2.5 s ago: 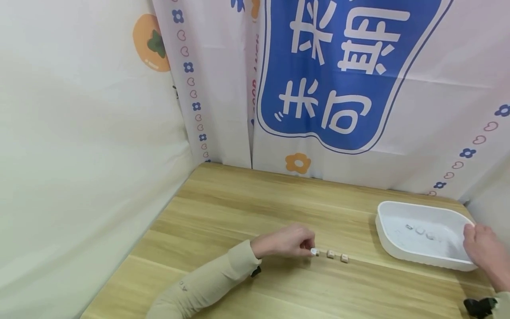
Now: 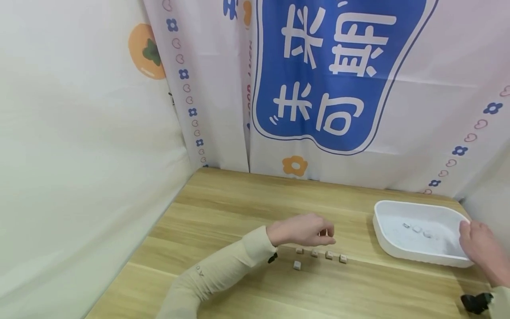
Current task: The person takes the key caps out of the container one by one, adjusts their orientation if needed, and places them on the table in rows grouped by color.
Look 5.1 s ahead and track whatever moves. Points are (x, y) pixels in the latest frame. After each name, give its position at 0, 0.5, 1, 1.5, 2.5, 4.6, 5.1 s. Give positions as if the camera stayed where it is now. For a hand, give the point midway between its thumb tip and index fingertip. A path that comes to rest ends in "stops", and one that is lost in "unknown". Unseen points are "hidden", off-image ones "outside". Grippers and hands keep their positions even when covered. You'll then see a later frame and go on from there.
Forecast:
left hand: (324, 241) (348, 235) (369, 230) (387, 224) (408, 230) unknown

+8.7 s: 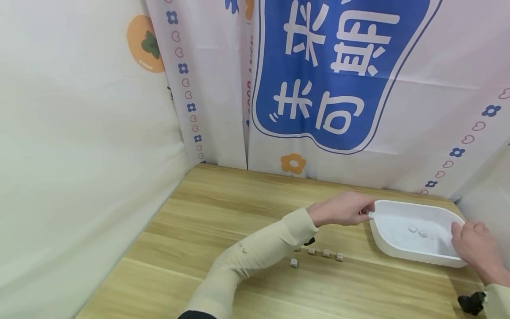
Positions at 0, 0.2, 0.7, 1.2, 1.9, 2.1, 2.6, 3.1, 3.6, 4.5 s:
white keycap: (371, 214) (366, 216) (345, 221) (333, 229) (321, 248) (317, 256) (312, 262) (310, 266) stops
left hand: (364, 216) (357, 218) (338, 223) (326, 231) (312, 249) (308, 256) (303, 263) (301, 267) (304, 265) (334, 246)

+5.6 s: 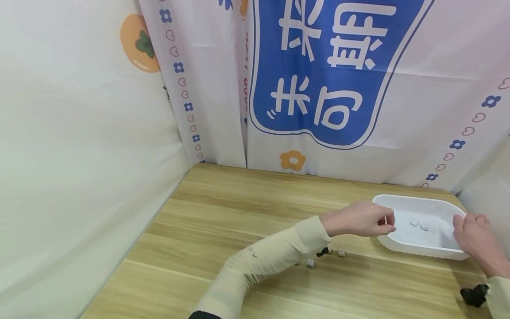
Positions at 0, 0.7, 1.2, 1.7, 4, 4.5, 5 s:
left hand: (385, 229) (406, 220) (417, 224) (415, 224) (408, 224) (408, 223) unknown

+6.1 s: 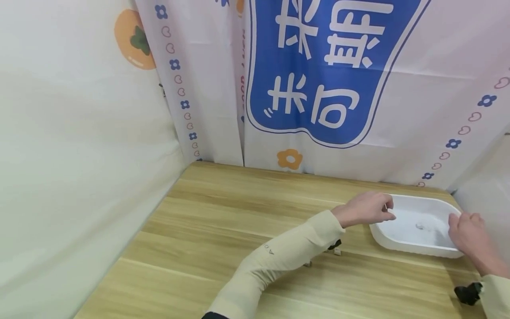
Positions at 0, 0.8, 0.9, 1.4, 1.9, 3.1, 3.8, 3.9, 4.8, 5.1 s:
white keycap: (390, 210) (367, 218) (365, 219) (346, 227) (336, 239) (324, 262) stops
left hand: (386, 215) (361, 221) (359, 222) (342, 229) (331, 242) (317, 265) (319, 264) (320, 262) (335, 234) (342, 232)

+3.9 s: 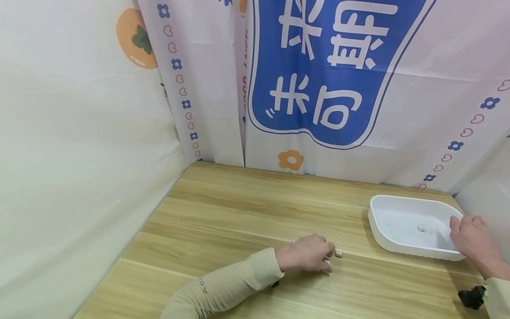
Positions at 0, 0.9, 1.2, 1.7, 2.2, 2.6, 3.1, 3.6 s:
left hand: (322, 264) (337, 235) (344, 234) (362, 230) (386, 227) (395, 225) (410, 226) (415, 223)

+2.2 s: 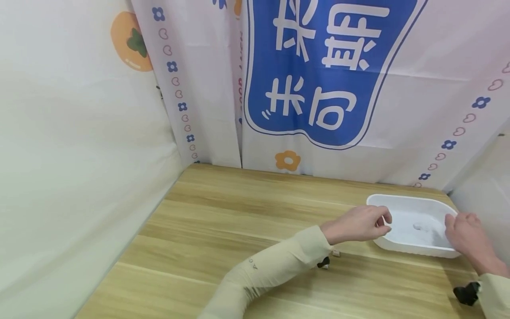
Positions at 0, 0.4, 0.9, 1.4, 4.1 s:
left hand: (382, 226) (391, 224) (405, 225) (410, 222) (411, 225)

